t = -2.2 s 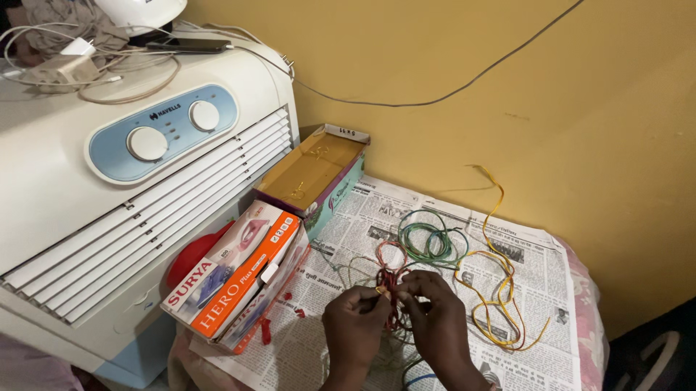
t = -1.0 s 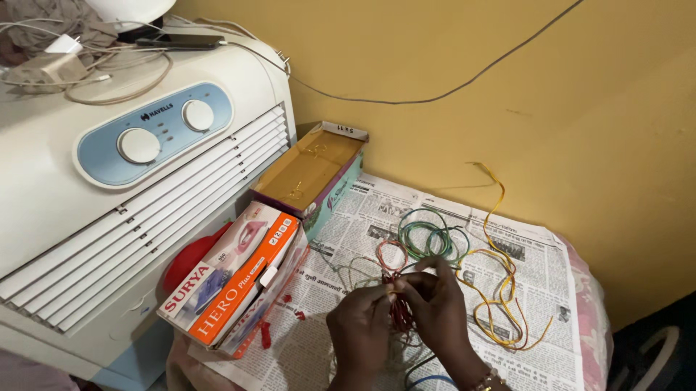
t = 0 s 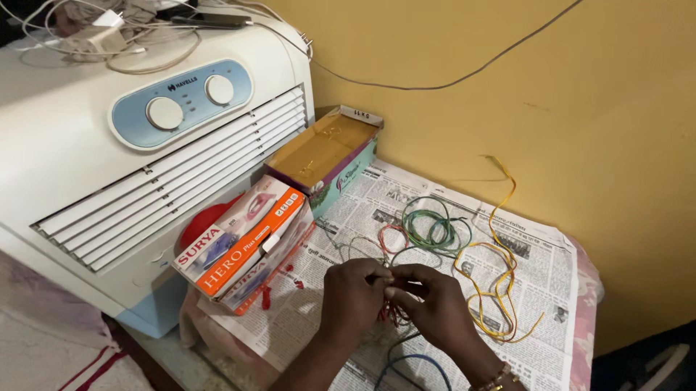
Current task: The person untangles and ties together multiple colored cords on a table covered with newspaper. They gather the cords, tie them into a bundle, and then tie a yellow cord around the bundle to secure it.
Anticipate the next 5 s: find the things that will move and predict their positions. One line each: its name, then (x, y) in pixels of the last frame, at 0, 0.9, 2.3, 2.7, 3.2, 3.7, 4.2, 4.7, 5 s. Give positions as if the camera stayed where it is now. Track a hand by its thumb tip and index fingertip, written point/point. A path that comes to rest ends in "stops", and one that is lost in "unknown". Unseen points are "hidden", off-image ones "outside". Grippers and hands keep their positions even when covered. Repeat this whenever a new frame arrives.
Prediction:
red and black wire coil: (388, 307) (394, 305) (402, 312) (402, 309) (402, 317) (410, 300) (414, 296) (412, 288) (410, 292)
left hand: (385, 277)/(385, 277) (392, 279)/(390, 279) (399, 288)/(397, 282) (401, 282)/(402, 277) (405, 282)/(405, 277) (404, 277)/(402, 275) (407, 276)/(404, 273) (408, 274)/(403, 276) (405, 279)/(400, 277)
right hand: (394, 288)/(393, 277) (404, 277)/(404, 280) (408, 295)/(408, 283) (408, 289)/(411, 283) (405, 299)/(407, 296) (418, 284)/(417, 277) (418, 279)/(422, 274) (414, 281)/(418, 277) (414, 281)/(412, 291)

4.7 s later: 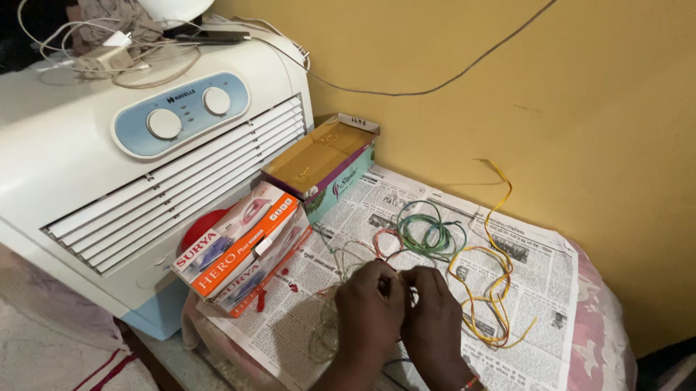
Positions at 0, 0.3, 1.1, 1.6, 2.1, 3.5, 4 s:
right hand: (402, 281)/(406, 277) (406, 282)/(405, 293) (410, 291)/(406, 294) (401, 293)/(399, 293) (404, 287)/(402, 287) (401, 284)/(406, 284) (407, 286)/(406, 281)

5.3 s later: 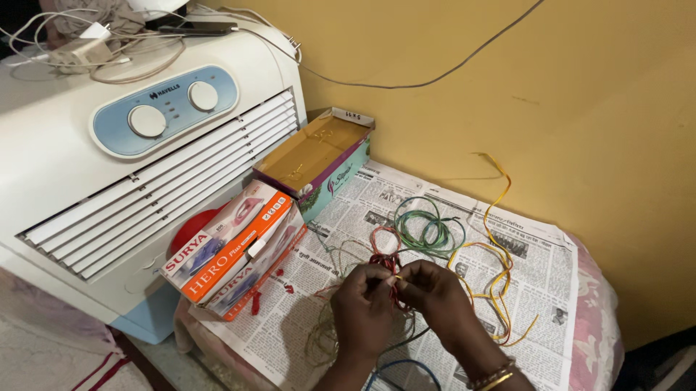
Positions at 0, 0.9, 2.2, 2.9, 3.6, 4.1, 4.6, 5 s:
red and black wire coil: (388, 275) (382, 268) (385, 300) (385, 298) (375, 309) (374, 320) stops
left hand: (387, 279)/(387, 275) (383, 282)/(380, 278) (380, 282)/(378, 270) (373, 275)/(375, 275) (363, 276)/(363, 273) (365, 286)/(365, 279) (364, 285)/(367, 283) (368, 290)/(370, 284)
right hand: (396, 284)/(397, 286) (397, 283)/(392, 285) (387, 290)/(387, 294) (382, 290)/(388, 289) (372, 286)/(378, 288) (378, 283)/(380, 284) (378, 287)/(380, 288) (383, 291)/(387, 286)

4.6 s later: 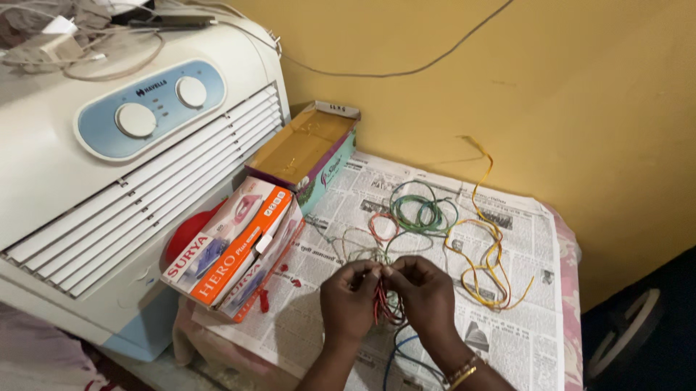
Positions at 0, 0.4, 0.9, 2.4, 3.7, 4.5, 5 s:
red and black wire coil: (387, 301) (388, 299) (385, 305) (377, 319) (388, 315) stops
left hand: (375, 268)/(377, 266) (381, 272)/(380, 267) (382, 280)/(380, 273) (381, 284)/(380, 282) (382, 285)/(384, 292) (381, 278)/(382, 282) (379, 285)/(381, 278)
right hand: (388, 269)/(389, 270) (394, 272)/(396, 267) (391, 280)/(386, 278) (386, 288)/(381, 295) (387, 300)/(388, 296) (391, 289)/(392, 284) (395, 286)/(390, 286)

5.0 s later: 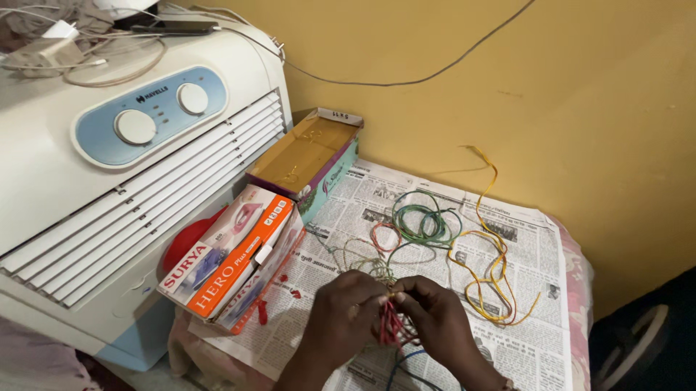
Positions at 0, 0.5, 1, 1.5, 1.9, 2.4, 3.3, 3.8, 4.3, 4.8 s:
red and black wire coil: (394, 323) (393, 321) (395, 312) (399, 305) (394, 296) (414, 289) (371, 239) (351, 188) (357, 164) hidden
cardboard shoebox lid: (306, 151) (306, 151) (306, 151) (306, 151) (306, 151) (306, 151) (306, 151) (304, 138) (304, 107) (303, 110)
left hand: (381, 295)/(383, 288) (383, 293)/(383, 295) (379, 298)/(382, 297) (376, 293)/(378, 295) (378, 292)/(380, 292) (399, 297)/(391, 276) (354, 225)/(361, 231) (316, 188)/(277, 144) (302, 159)/(269, 122) (295, 161)/(266, 119)
right hand: (397, 296)/(391, 295) (394, 295)/(394, 297) (399, 298)/(396, 301) (407, 291)/(399, 293) (411, 288)/(411, 270) (426, 270)/(413, 285) (383, 233)/(375, 217) (366, 180)/(361, 181) (374, 160)/(373, 158) (292, 162)/(288, 146)

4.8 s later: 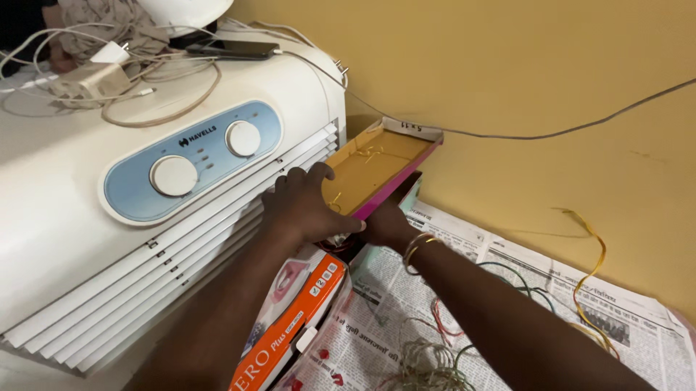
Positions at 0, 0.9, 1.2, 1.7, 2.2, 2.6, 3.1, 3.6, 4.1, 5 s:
cardboard shoebox lid: (372, 168) (368, 197) (368, 204) stops
long yellow wire: (582, 307) (582, 307) (582, 307) (582, 307) (597, 377) (652, 380) (580, 368) outside outside outside
tangle of pale grey wires: (430, 367) (430, 367) (430, 367) outside outside outside stops
left hand: (358, 233)/(327, 174) (366, 253)/(331, 193) (423, 291)/(395, 230) outside (468, 378)/(470, 308) outside (559, 367)/(555, 363) outside outside outside
right hand: (348, 216)/(345, 196) (465, 345)/(470, 324) (547, 377)/(551, 354) outside outside outside/(672, 390) (629, 369)/(615, 364) (603, 387)/(600, 388) outside outside

